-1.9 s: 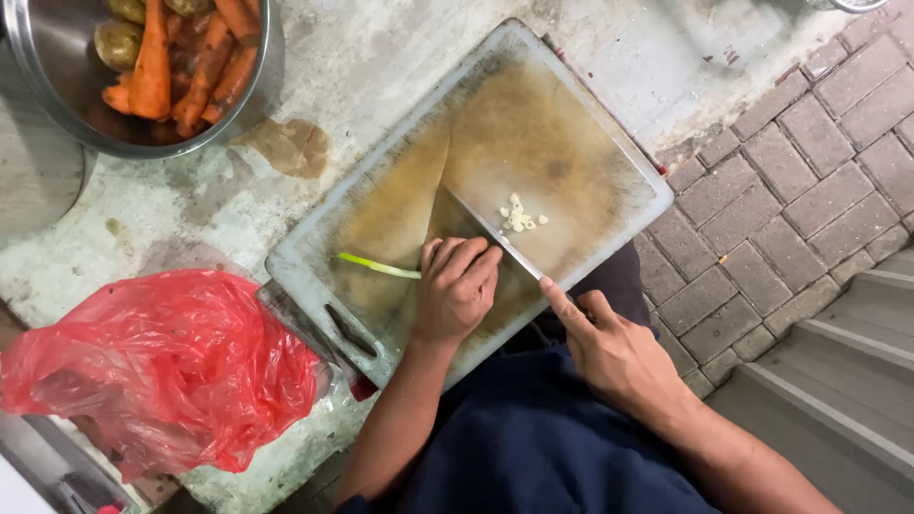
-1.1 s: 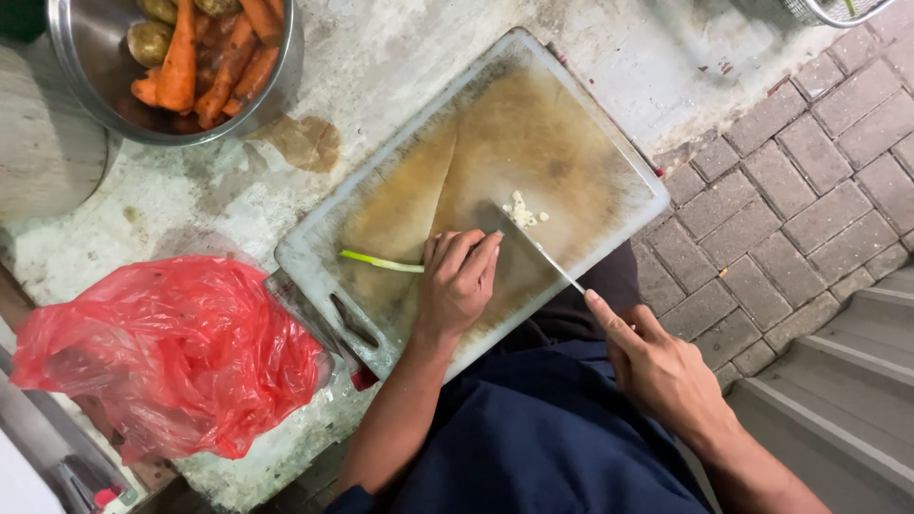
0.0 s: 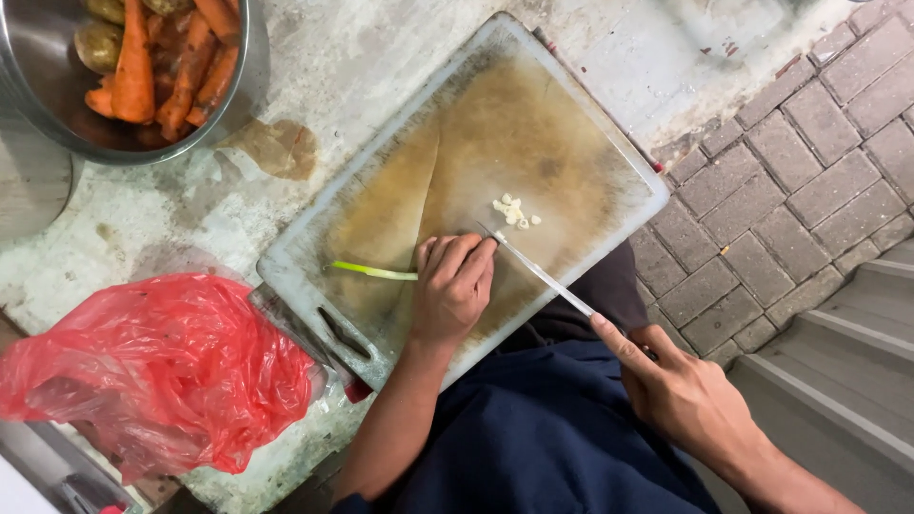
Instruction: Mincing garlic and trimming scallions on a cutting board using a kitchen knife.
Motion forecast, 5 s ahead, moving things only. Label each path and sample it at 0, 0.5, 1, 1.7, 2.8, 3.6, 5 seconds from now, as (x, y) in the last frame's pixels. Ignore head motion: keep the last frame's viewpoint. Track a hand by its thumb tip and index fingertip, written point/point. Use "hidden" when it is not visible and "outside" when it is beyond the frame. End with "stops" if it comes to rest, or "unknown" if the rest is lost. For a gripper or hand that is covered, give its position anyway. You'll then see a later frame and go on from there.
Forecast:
kitchen knife with black handle: (561, 290) (541, 272) (571, 275) (565, 290) (562, 286) (558, 279) (568, 290)
right hand: (629, 371)/(597, 320) (603, 346)/(577, 296) (631, 346)/(604, 299) (627, 366)/(602, 317) (624, 363)/(598, 311) (622, 349)/(597, 305) (631, 364)/(606, 316)

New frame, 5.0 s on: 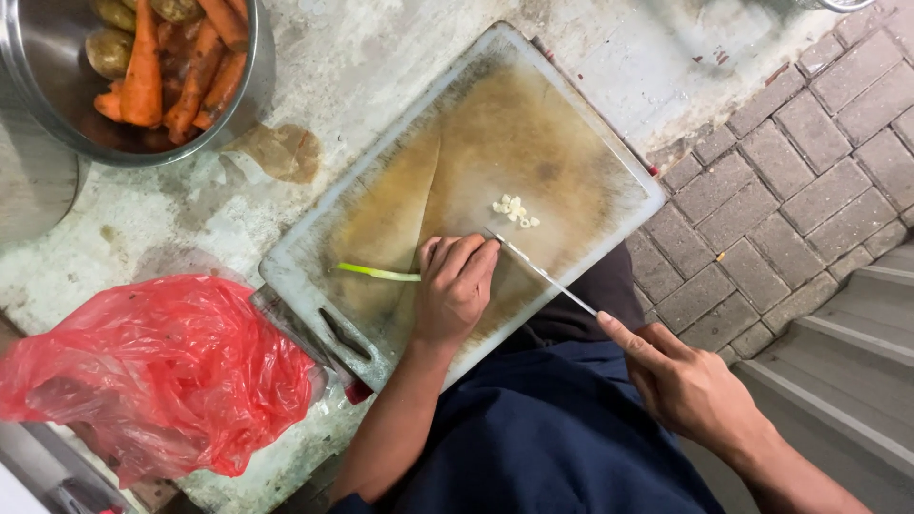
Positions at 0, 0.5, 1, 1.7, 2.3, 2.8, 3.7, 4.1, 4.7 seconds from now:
kitchen knife with black handle: (567, 293) (559, 286) (574, 291) (598, 280) (617, 283) (636, 282) (576, 303) (576, 306) (570, 298)
left hand: (488, 244)/(496, 250) (488, 244)/(496, 250) (491, 248)/(492, 244) (559, 293)/(571, 249) (539, 264)/(544, 216) (503, 227)/(512, 227) (491, 244)/(493, 248) stops
right hand: (630, 366)/(605, 318) (622, 359)/(597, 311) (638, 363)/(612, 318) (665, 348)/(613, 313) (688, 348)/(641, 320) (682, 361)/(673, 320) (635, 367)/(611, 330) (633, 369)/(612, 328) (631, 363)/(608, 321)

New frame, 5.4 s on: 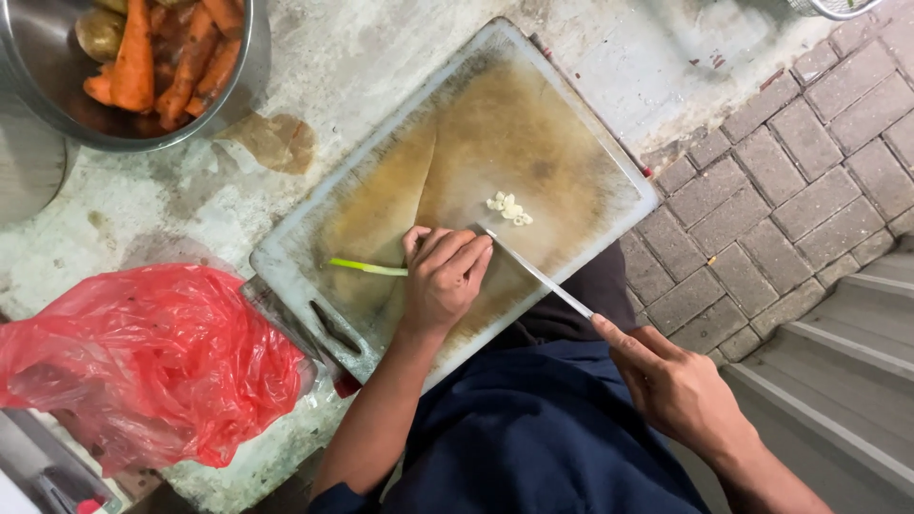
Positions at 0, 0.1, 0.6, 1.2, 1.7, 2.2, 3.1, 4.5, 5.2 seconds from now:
kitchen knife with black handle: (561, 293) (562, 294) (588, 292) (637, 296) (580, 305) (571, 312) (557, 302) (598, 296) (571, 304)
left hand: (488, 239)/(489, 247) (488, 241)/(489, 248) (511, 264)/(511, 240) (512, 257)/(506, 219) (483, 251)/(487, 252) (482, 247)/(486, 252) (482, 245)/(484, 253) (508, 263)/(511, 230) (470, 246)/(476, 252)
right hand: (619, 360)/(597, 317) (621, 360)/(599, 318) (645, 354)/(616, 330) (691, 352)/(666, 338) (633, 370)/(617, 336) (624, 371)/(608, 338) (608, 363)/(592, 325) (652, 350)/(622, 329) (622, 366)/(606, 336)

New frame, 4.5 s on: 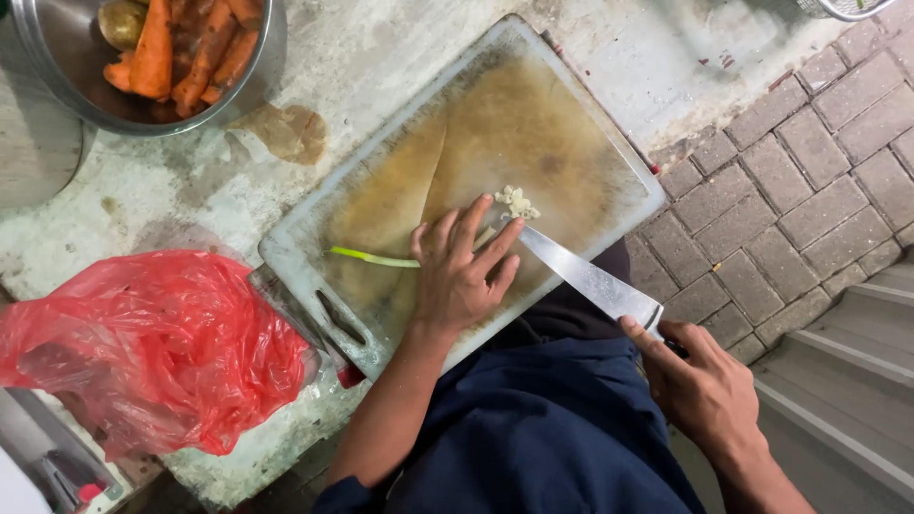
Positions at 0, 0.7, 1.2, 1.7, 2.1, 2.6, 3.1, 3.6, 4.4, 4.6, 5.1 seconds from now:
kitchen knife with black handle: (606, 291) (579, 298) (569, 300) (570, 301) (566, 298) (568, 299) (564, 293) (570, 306) (555, 294) (565, 301) (564, 284)
left hand: (516, 255)/(520, 221) (479, 236)/(485, 242) (483, 233)/(488, 240) stops
right hand: (660, 346)/(630, 324) (629, 361)/(613, 330) (619, 364)/(604, 328) (621, 365)/(607, 328) (614, 362)/(601, 323) (618, 364)/(603, 324) (617, 356)/(599, 317) (620, 366)/(605, 328) (603, 354)/(589, 314) (617, 361)/(600, 321) (614, 349)/(600, 313)

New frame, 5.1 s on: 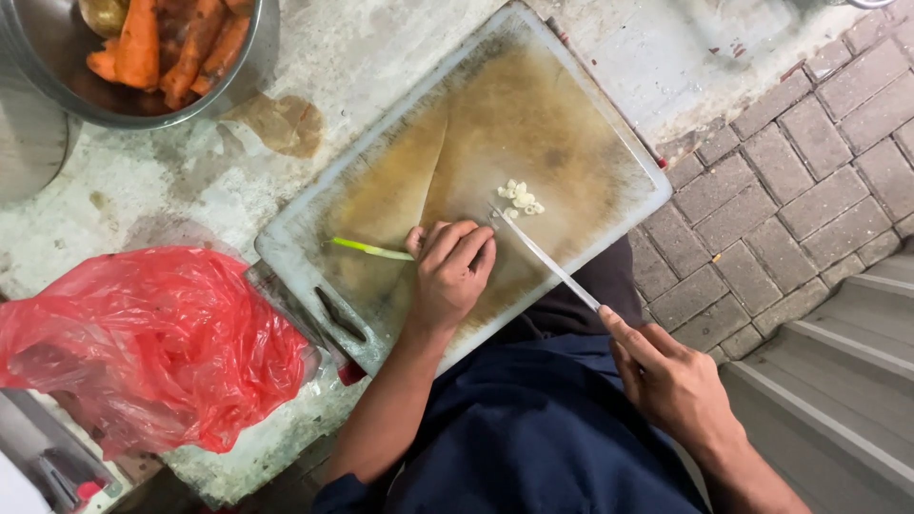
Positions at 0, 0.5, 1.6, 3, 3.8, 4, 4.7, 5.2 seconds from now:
kitchen knife with black handle: (568, 280) (560, 291) (566, 295) (593, 266) (628, 280) (588, 285) (563, 299) (553, 292)
left hand: (489, 228)/(492, 239) (485, 229)/(490, 241) (488, 227)/(489, 241) (528, 265)/(530, 238) (478, 231)/(483, 226) (489, 240)/(490, 243) (478, 232)/(487, 245) (479, 231)/(485, 245)
right hand: (618, 346)/(605, 310) (619, 359)/(592, 320) (622, 358)/(601, 319) (643, 322)/(619, 300) (675, 350)/(668, 322) (642, 359)/(629, 319) (616, 363)/(596, 328) (605, 360)/(587, 320)

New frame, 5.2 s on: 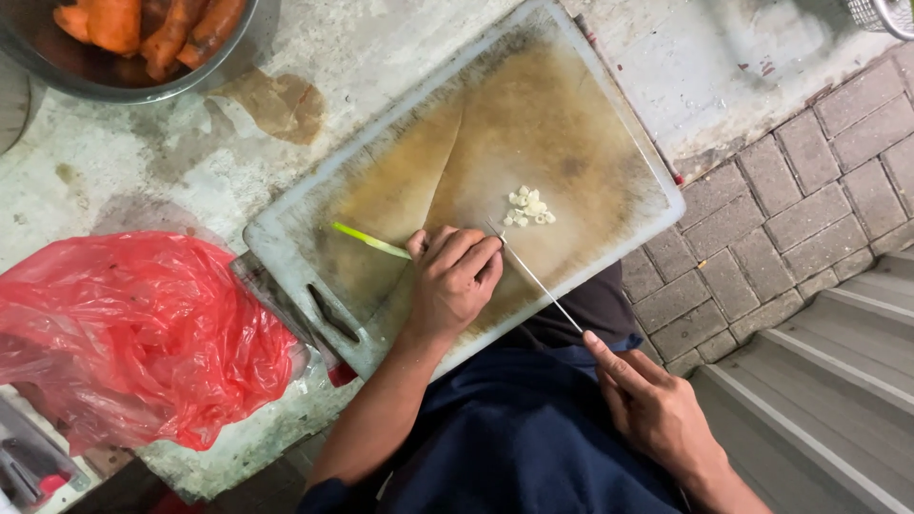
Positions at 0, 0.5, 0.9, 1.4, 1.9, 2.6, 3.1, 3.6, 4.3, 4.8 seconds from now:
kitchen knife with black handle: (557, 303) (547, 290) (575, 301) (596, 297) (634, 302) (567, 307) (565, 305) (552, 290) (575, 299) (565, 305)
left hand: (489, 239)/(495, 254) (492, 240)/(500, 249) (497, 239)/(497, 252) (532, 270)/(523, 224) (505, 250)/(504, 227) (482, 242)/(493, 252) (482, 240)/(492, 252) (485, 236)/(490, 255) (491, 242)/(492, 249) (481, 243)/(491, 256)
right hand: (604, 375)/(591, 335) (593, 361)/(580, 322) (623, 369)/(607, 336) (635, 354)/(612, 334) (663, 371)/(653, 352) (610, 376)/(600, 340) (610, 377)/(599, 339) (597, 360)/(584, 319) (618, 365)/(607, 329) (609, 372)/(599, 334)

